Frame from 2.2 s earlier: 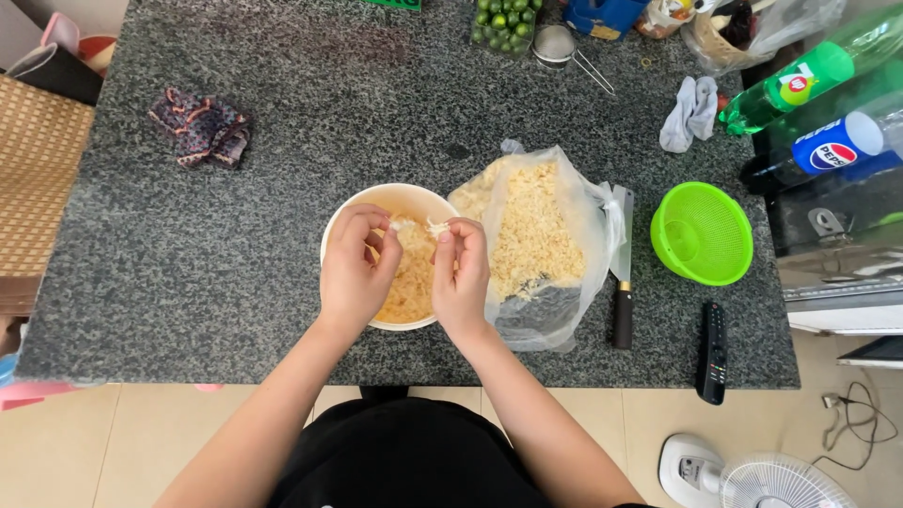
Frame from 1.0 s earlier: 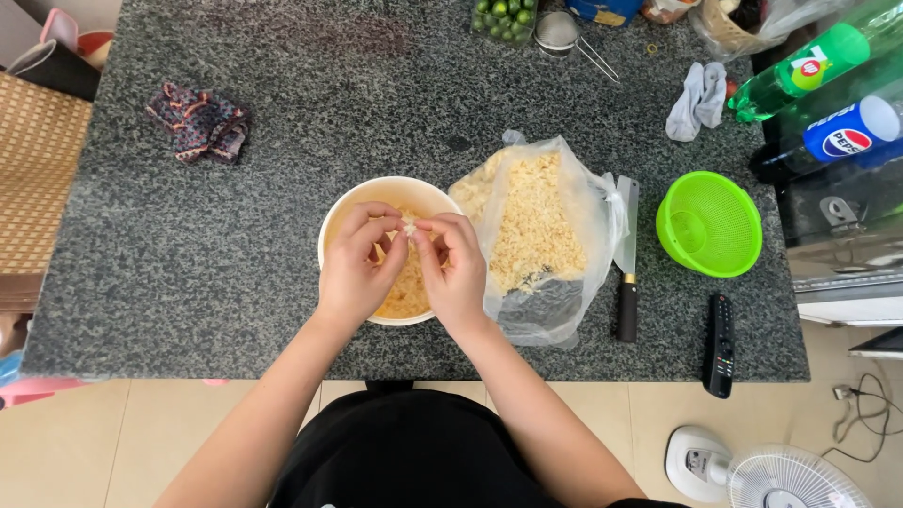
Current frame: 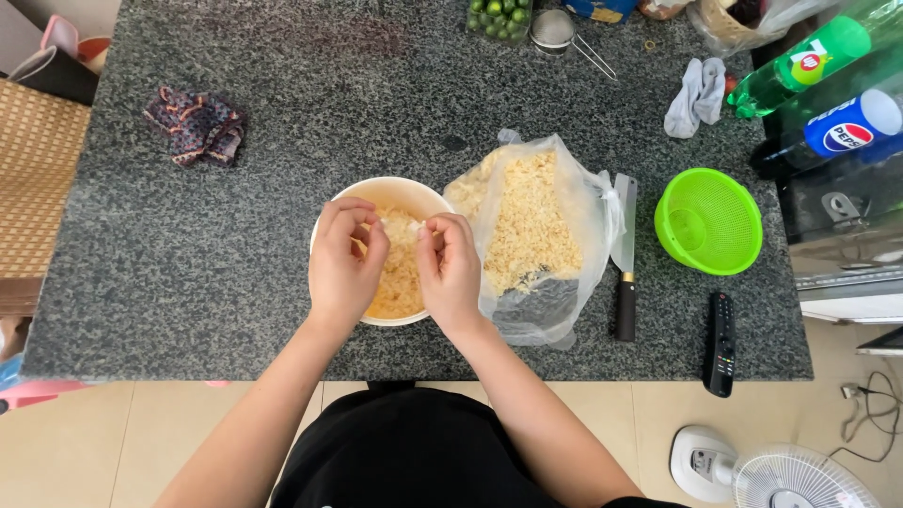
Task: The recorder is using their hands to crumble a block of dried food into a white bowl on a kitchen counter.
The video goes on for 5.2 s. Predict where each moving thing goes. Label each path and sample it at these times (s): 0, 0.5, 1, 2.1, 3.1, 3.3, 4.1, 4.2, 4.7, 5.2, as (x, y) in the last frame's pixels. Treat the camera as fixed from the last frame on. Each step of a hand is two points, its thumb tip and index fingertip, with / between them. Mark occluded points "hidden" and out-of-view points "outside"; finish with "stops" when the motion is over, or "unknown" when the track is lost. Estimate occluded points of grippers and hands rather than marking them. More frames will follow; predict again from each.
small pale piece of dried food: hidden hidden hidden hidden hidden hidden hidden hidden (520, 268) (530, 234)
left hand: (381, 228)/(373, 220) (396, 236)/(394, 229) (392, 228)/(393, 222) (404, 243)/(401, 235) (401, 239)/(401, 228) (396, 240)/(397, 230) (382, 221)/(386, 228) (390, 223)/(381, 231) (391, 231)/(384, 222) (395, 238)/(395, 228)
right hand: (421, 232)/(425, 231) (411, 237)/(410, 229) (411, 236)/(414, 222) (413, 239)/(416, 235) (406, 238)/(412, 226) (413, 236)/(420, 233) (407, 237)/(412, 240) (415, 235)/(428, 218) (511, 269)/(521, 259) (530, 239)/(524, 237)

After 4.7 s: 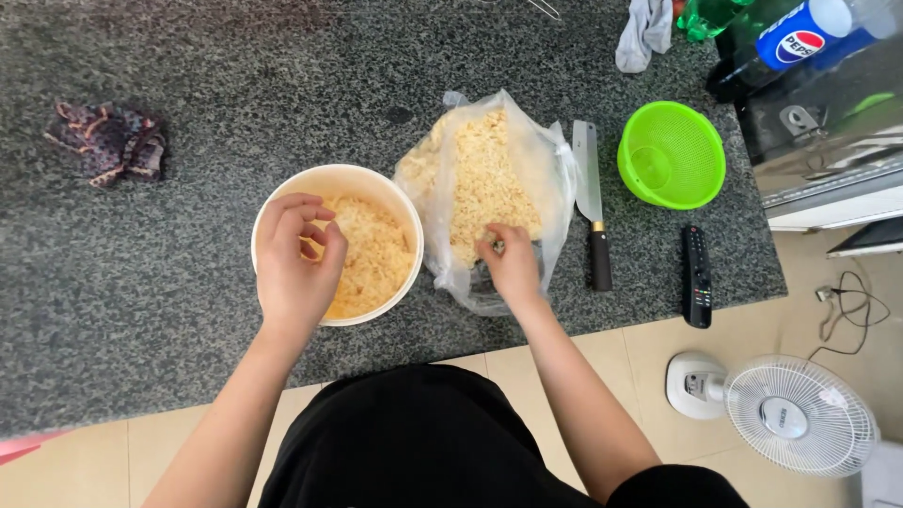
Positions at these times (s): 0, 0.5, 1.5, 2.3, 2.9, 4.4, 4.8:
small pale piece of dried food: (488, 237) (489, 202) (342, 208) (339, 212) (356, 204) (337, 211) (329, 213)
left hand: (336, 228)/(326, 220) (342, 235)/(339, 224) (331, 226)/(326, 220) (339, 230)/(330, 225) (323, 225)/(314, 223) (313, 220)/(308, 216) (325, 222)/(319, 214)
right hand: (479, 240)/(488, 228) (490, 208)/(484, 206) (350, 217)/(357, 213) (347, 223)/(351, 217) (363, 213)/(367, 211) (362, 214)/(365, 213) (344, 224)/(340, 210)

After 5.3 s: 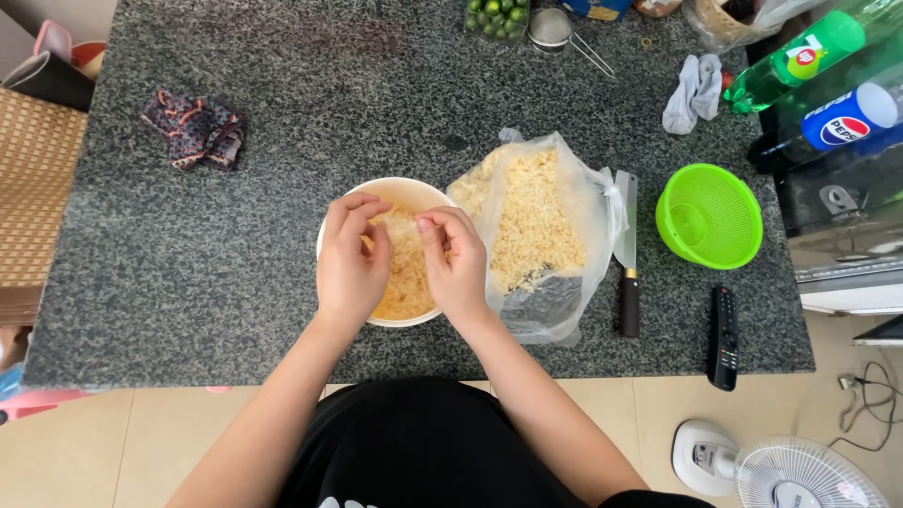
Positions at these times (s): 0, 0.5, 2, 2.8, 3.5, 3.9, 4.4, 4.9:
small pale piece of dried food: hidden hidden hidden (535, 262) (404, 225) (408, 223) (426, 216) (401, 224)
left hand: (382, 229)/(386, 209) (397, 233)/(393, 231) (398, 233)/(396, 226) (395, 234)/(394, 228) (393, 234)/(388, 232) (402, 239)/(397, 226) (387, 229)/(386, 222) (394, 230)/(391, 222)
right hand: (421, 223)/(418, 221) (427, 220)/(426, 218) (522, 294)/(531, 293) (533, 266)/(537, 267) (407, 233)/(410, 230) (413, 232)/(415, 231) (428, 224)/(430, 222) (406, 232)/(406, 227)

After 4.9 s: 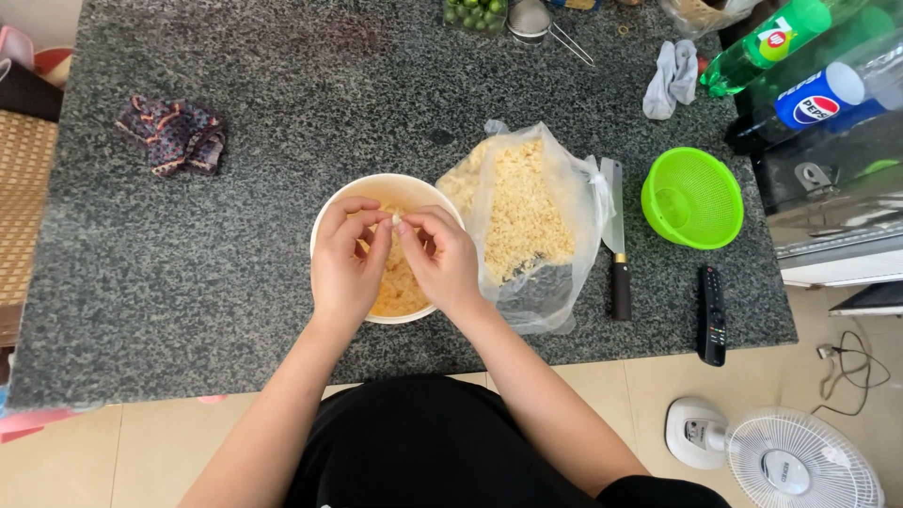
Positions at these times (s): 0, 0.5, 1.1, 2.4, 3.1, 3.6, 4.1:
small pale piece of dried food: (397, 220) (411, 210) (404, 224) (422, 217) (402, 225) (408, 213) (395, 225)
right hand: (402, 228)/(401, 223) (411, 221)/(415, 220) (402, 234)/(407, 229) (420, 225)/(420, 222) (403, 232)/(408, 227) (410, 224)/(410, 218) (401, 235)/(401, 228)

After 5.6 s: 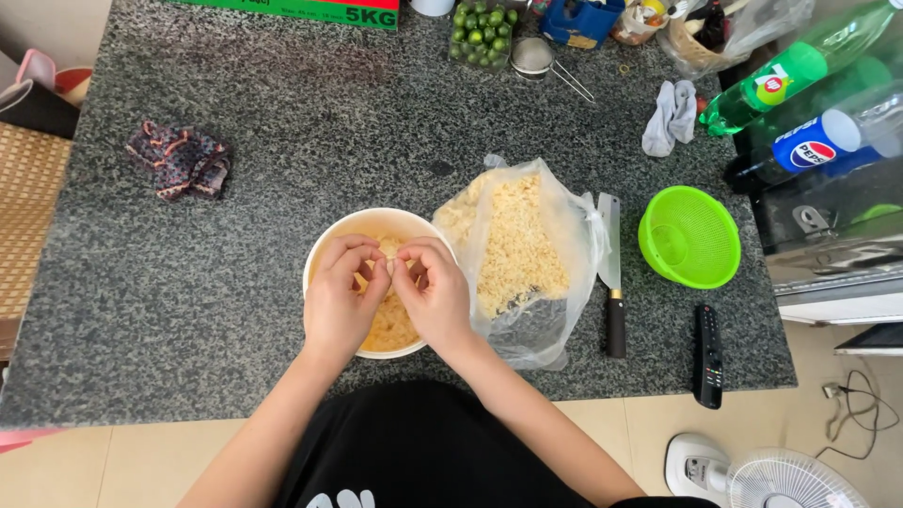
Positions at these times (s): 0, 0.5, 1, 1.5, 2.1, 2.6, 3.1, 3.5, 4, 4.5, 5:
left hand: (384, 266)/(380, 258) (370, 255)/(365, 250) (373, 259)/(373, 249) (367, 245)/(374, 248) (377, 251)/(374, 247) stops
right hand: (396, 265)/(401, 261) (418, 254)/(421, 251) (405, 255)/(405, 249) (406, 263)/(400, 242) (519, 302)/(531, 293) (521, 304)/(524, 303) (516, 294)/(528, 284) (521, 293)/(526, 288) (526, 291)/(531, 288) (509, 299)/(520, 288) (520, 279)/(521, 277)

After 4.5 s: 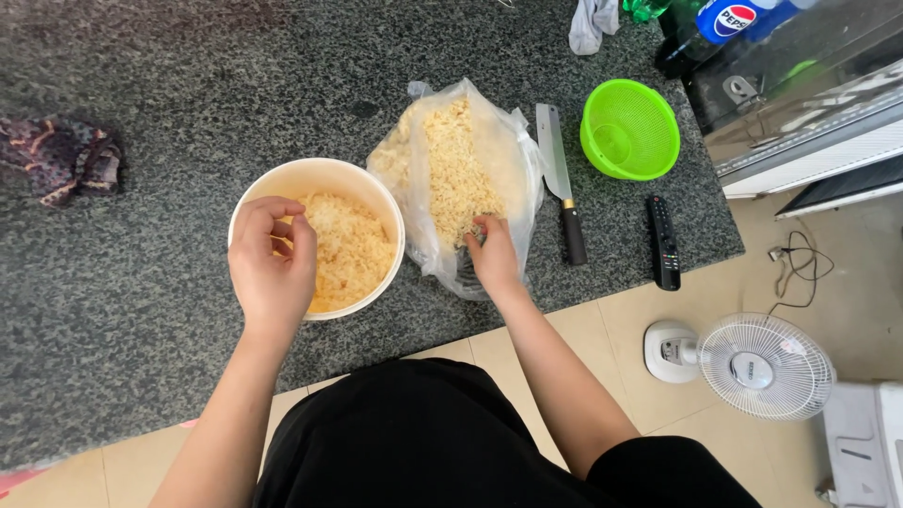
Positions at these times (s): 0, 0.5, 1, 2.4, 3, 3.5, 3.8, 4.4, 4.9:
small pale piece of dried food: hidden (476, 210) (396, 202) (320, 209) (335, 210) (341, 213) (324, 221) stops
left hand: (301, 219)/(297, 218) (302, 220)/(297, 217) (324, 233)/(317, 224) (324, 239)/(316, 237) (318, 239)/(310, 232) (307, 229)/(301, 222) (316, 232)/(310, 222) stops
right hand: (468, 236)/(476, 222) (473, 214)/(474, 212) (409, 202)/(399, 205) (334, 215)/(328, 224) (358, 195)/(356, 198) (349, 215)/(355, 214) (340, 224)/(330, 212) (335, 230)/(328, 215) (335, 229)/(337, 221)

